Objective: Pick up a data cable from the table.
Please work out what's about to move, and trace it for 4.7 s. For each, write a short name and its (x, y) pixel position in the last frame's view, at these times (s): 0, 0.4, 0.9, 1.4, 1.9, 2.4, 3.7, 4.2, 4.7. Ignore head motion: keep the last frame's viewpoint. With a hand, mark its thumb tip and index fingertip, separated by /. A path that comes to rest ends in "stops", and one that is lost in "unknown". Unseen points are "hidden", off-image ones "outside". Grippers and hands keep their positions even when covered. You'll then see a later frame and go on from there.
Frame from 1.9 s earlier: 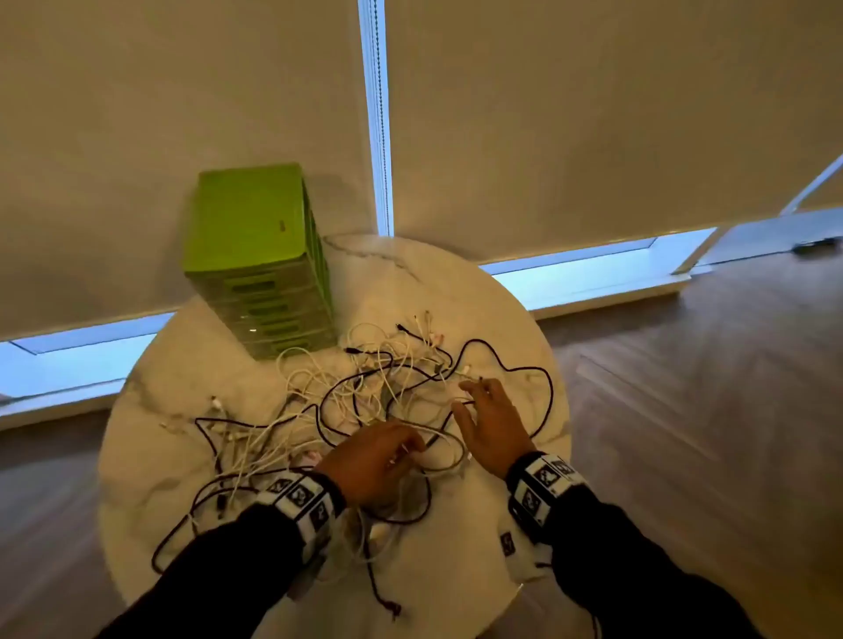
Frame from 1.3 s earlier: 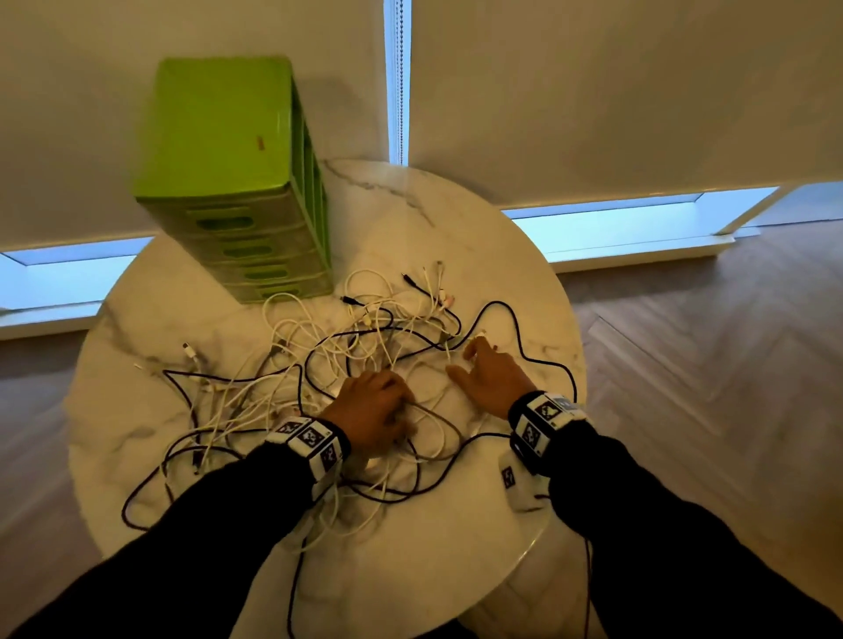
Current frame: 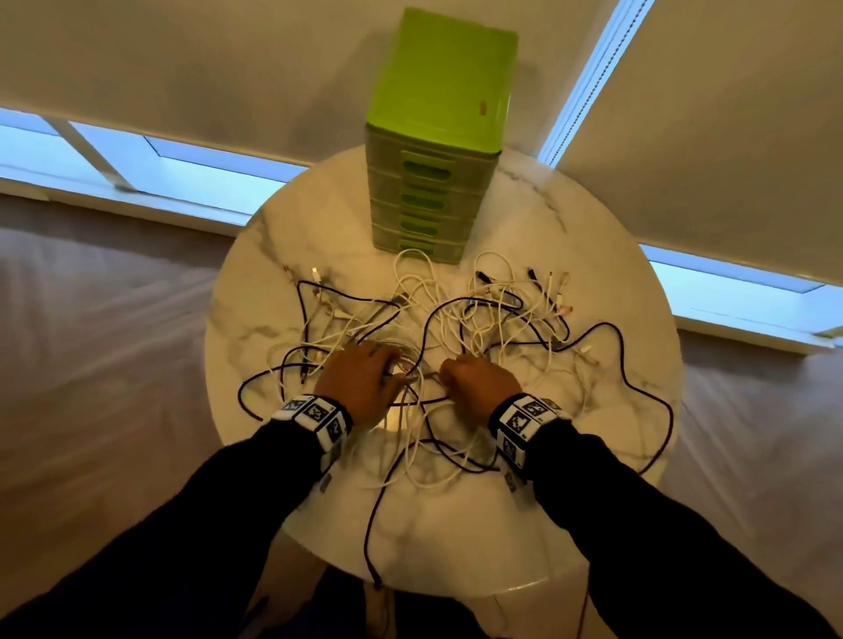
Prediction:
white cable with pink plug: hidden (409, 371) (393, 371) (424, 353) (413, 358) (433, 335) (333, 263) (278, 295) (348, 276)
tangle of white and black cables: (435, 349) (431, 352) (429, 357) (429, 351) (425, 351) (427, 364) (438, 349) (417, 356) (447, 355)
left hand: (404, 371)/(400, 354) (409, 370)/(403, 361) (384, 378)/(381, 364) (387, 366)/(386, 351) (391, 399)/(387, 388) (422, 370)/(421, 356) (338, 292)/(346, 297) (236, 207)/(253, 262) (356, 261)/(388, 313)
right hand: (450, 382)/(448, 379) (444, 381)/(440, 379) (406, 379)/(420, 378) (459, 340)/(460, 334) (411, 353)/(421, 374) (437, 338)/(440, 348) (380, 412)/(366, 368) (459, 321)/(464, 319) (389, 367)/(376, 299)

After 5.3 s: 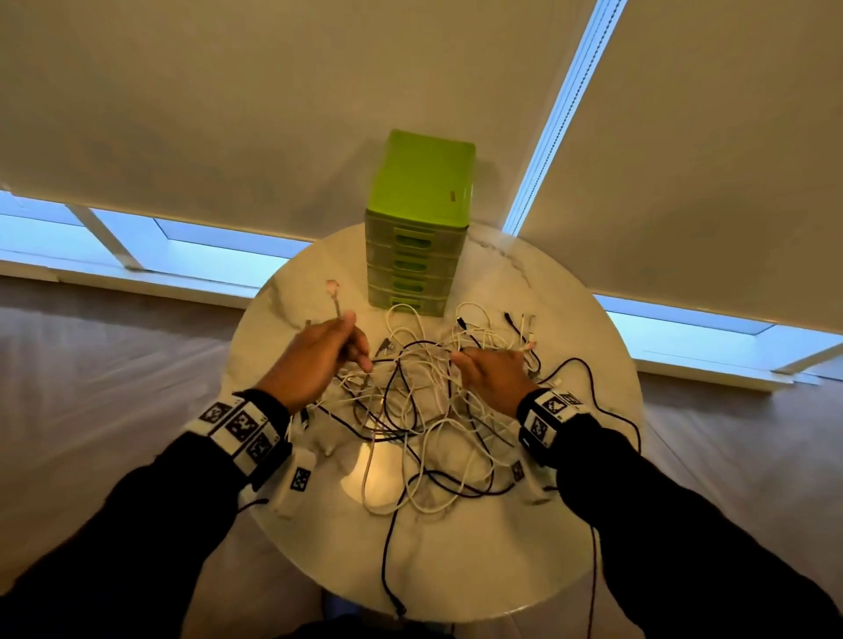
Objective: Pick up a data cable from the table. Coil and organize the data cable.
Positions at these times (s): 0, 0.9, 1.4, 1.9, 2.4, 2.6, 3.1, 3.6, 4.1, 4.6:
white cable with pink plug: (345, 329) (342, 326) (370, 361) (332, 324) (592, 314) (593, 403) (586, 447) (534, 406) (516, 388) (457, 396)
tangle of white and black cables: (421, 395) (423, 400) (431, 397) (427, 408) (473, 408) stops
left hand: (348, 313)/(368, 352) (299, 242)/(324, 273) (338, 290)/(355, 317) (311, 234)/(339, 265) (520, 281)/(541, 315) (576, 319)/(595, 350) (598, 394)/(601, 425) (551, 357)/(577, 353) (522, 336)/(545, 330) (444, 302)/(461, 319)
right hand: (450, 352)/(460, 377) (457, 360)/(456, 378) (389, 387)/(392, 415) (453, 379)/(455, 373) (610, 402)/(595, 416) (662, 491)/(647, 475) (576, 469)/(577, 454) (514, 472)/(532, 416) (545, 404)/(538, 408) (454, 434)/(456, 441)

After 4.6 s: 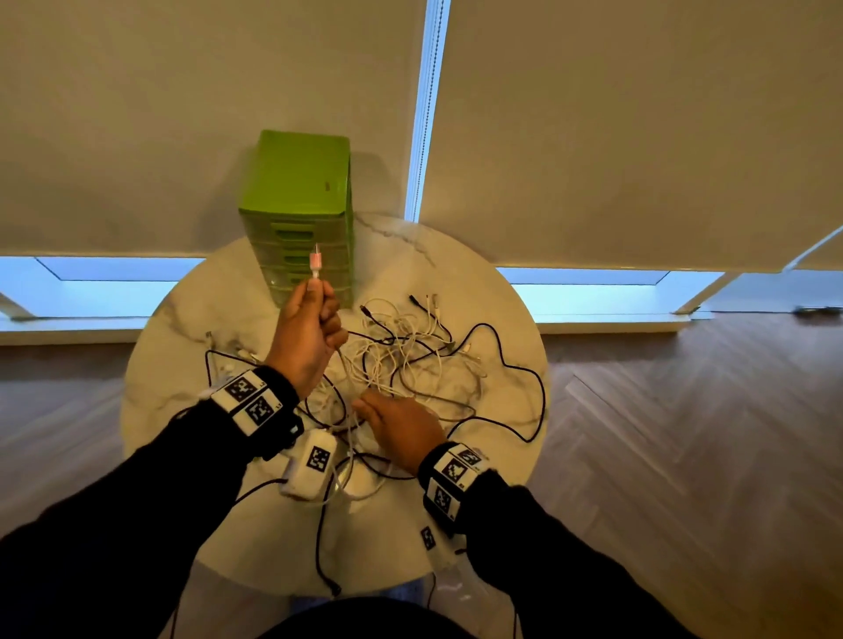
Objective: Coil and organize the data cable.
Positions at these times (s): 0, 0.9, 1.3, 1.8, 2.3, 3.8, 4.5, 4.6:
white cable with pink plug: (346, 369) (422, 449) (428, 448) (418, 456) (401, 449) (271, 348) (298, 373) (297, 373)
gray data cable: (441, 398) (441, 398) (434, 393) (443, 353) (374, 327) (323, 315) (319, 297) (322, 312)
tangle of white and black cables: (389, 375) (389, 375) (389, 375) (385, 371) (367, 383) (347, 380) stops
left hand: (315, 281)/(332, 294) (338, 314)/(356, 325) (349, 323)/(367, 334) (341, 328)/(361, 338) (358, 308)/(359, 298) (198, 227)/(230, 246) (300, 268)/(320, 296) (275, 251)/(296, 276)
right hand: (354, 407)/(361, 415) (419, 342)/(418, 349) (440, 363)/(441, 355) (481, 262)/(478, 270) (372, 306)/(382, 312) (371, 341)/(379, 365) (318, 320)/(316, 335) (331, 322)/(339, 351)

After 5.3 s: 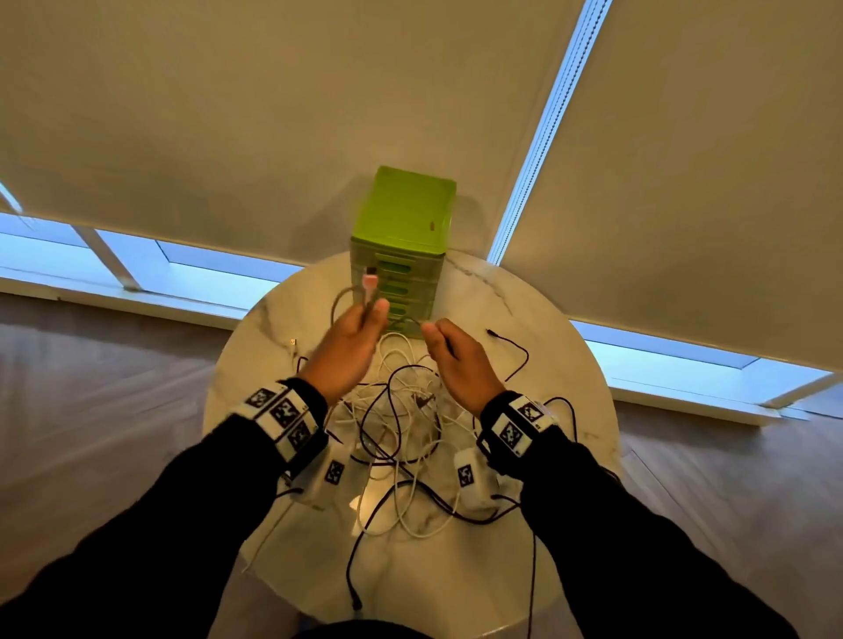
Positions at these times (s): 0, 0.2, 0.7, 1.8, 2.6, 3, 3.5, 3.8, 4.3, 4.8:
white cable with pink plug: (362, 316) (384, 320) (355, 288) (403, 409) (552, 596) (590, 501) (561, 521) (515, 500) (409, 454) (324, 491)
gray data cable: (406, 319) (398, 347) (404, 345) (455, 332) (580, 594) (610, 505) (542, 538) (520, 511) (411, 462) (342, 520)
tangle of white and black cables: (402, 422) (402, 422) (404, 431) (431, 463) stops
left hand: (386, 299)/(391, 329) (406, 311)/(415, 342) (371, 270)/(385, 294) (444, 304)/(458, 329) (633, 428)/(639, 473) (581, 413)/(603, 459) (549, 389)/(574, 423) (510, 334)/(520, 374) (404, 302)/(395, 323) (312, 355)/(311, 389)
right hand: (426, 328)/(431, 350) (404, 340)/(394, 354) (421, 366)/(422, 396) (420, 414)/(424, 394) (564, 604)/(587, 528) (616, 520)/(604, 525) (538, 588)/(578, 506) (480, 525)/(484, 490) (416, 478)/(419, 513) (408, 466)/(416, 447)

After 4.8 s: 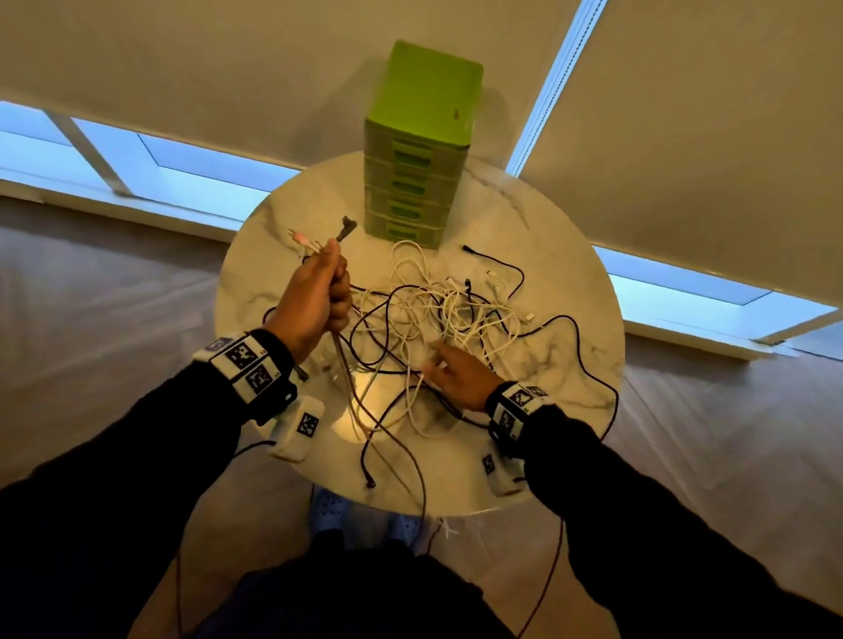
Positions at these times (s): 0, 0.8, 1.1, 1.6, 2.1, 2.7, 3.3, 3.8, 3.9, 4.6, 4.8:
white cable with pink plug: (345, 375) (284, 382) (291, 377) (345, 363) (351, 384) (306, 398) (353, 372) (320, 404) (313, 416) (327, 410) (287, 376)
gray data cable: (362, 402) (309, 400) (311, 392) (346, 382) (366, 390) (371, 369) (378, 349) (368, 377) (356, 392) (360, 414) (329, 360)
white USB cable: (424, 408) (403, 366) (403, 353) (442, 323) (414, 304) (397, 286) (413, 287) (422, 273) (439, 265) (430, 271) (403, 224)
tangle of white and black cables: (435, 323) (435, 323) (435, 323) (435, 323) (435, 323) (435, 323) (435, 323) (447, 311) (444, 303) (460, 308) (443, 318)
left hand: (330, 241)/(330, 276) (284, 263)/(285, 294) (303, 265)/(301, 293) (351, 252)/(361, 276) (419, 274)/(433, 295) (333, 106)/(369, 140) (398, 228)/(416, 255) (369, 153)/(386, 174) (402, 198)/(418, 226) (403, 178)/(405, 201) (329, 67)/(334, 97)
right hand: (421, 365)/(428, 350) (383, 398)/(397, 378) (398, 381)/(391, 364) (450, 330)/(444, 337) (410, 317)/(416, 312) (435, 366)/(437, 388) (414, 300)/(408, 329) (461, 320)/(462, 343) (464, 290)/(463, 313) (443, 313)/(447, 363) (468, 352)/(464, 380)

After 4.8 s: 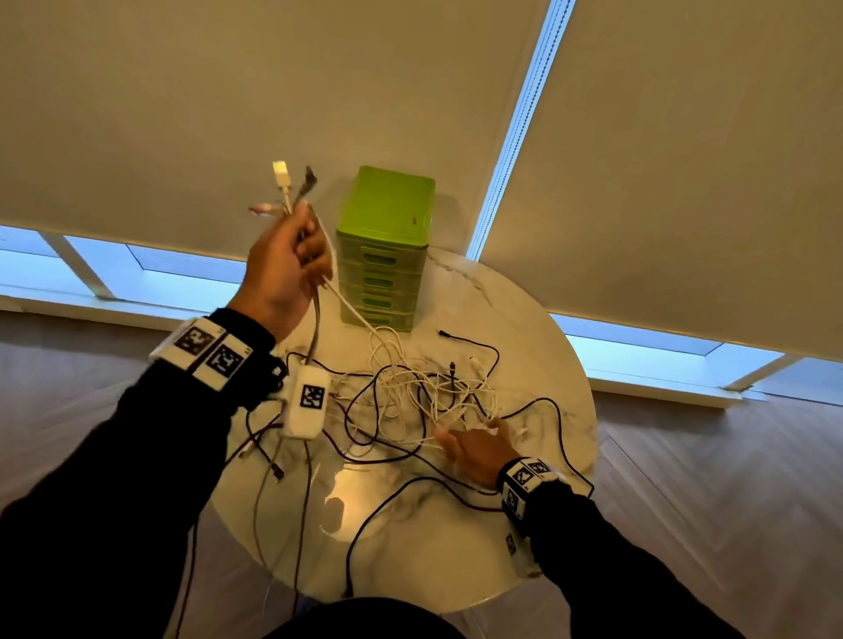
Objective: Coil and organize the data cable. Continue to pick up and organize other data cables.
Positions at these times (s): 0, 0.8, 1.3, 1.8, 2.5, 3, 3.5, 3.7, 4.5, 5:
white cable with pink plug: (267, 474) (247, 473) (344, 493) (430, 539) (413, 552) (422, 570) (539, 561) (575, 507) (496, 490) (468, 510)
gray data cable: (308, 455) (268, 473) (355, 490) (435, 553) (412, 534) (417, 566) (550, 572) (578, 508) (491, 487) (465, 517)
white USB cable: (369, 327) (379, 363) (462, 437) (624, 490) (529, 475) (569, 566) (547, 547) (582, 496) (505, 489) (482, 520)
short black cable: (399, 489) (399, 489) (399, 489) (399, 489) (399, 489) (399, 489) (399, 489) (470, 571) (523, 611) (488, 576)
tangle of white and black cables: (415, 402) (388, 407) (485, 471) stops
left hand: (303, 207)/(308, 230) (318, 243)/(326, 267) (482, 304)/(485, 325) (558, 342)/(567, 370) (554, 381)/(559, 412) (545, 363)/(549, 381) (579, 392)/(557, 426) (568, 352)/(569, 389) (516, 342)/(497, 348) (484, 367)/(469, 379)
right hand: (445, 431)/(443, 459) (409, 383)/(409, 402) (437, 501)/(458, 475) (612, 592)/(607, 607) (527, 475)/(527, 475) (538, 583)/(571, 548) (520, 499)/(521, 517) (535, 498)/(541, 523) (505, 527)/(498, 570) (522, 560)/(509, 549)

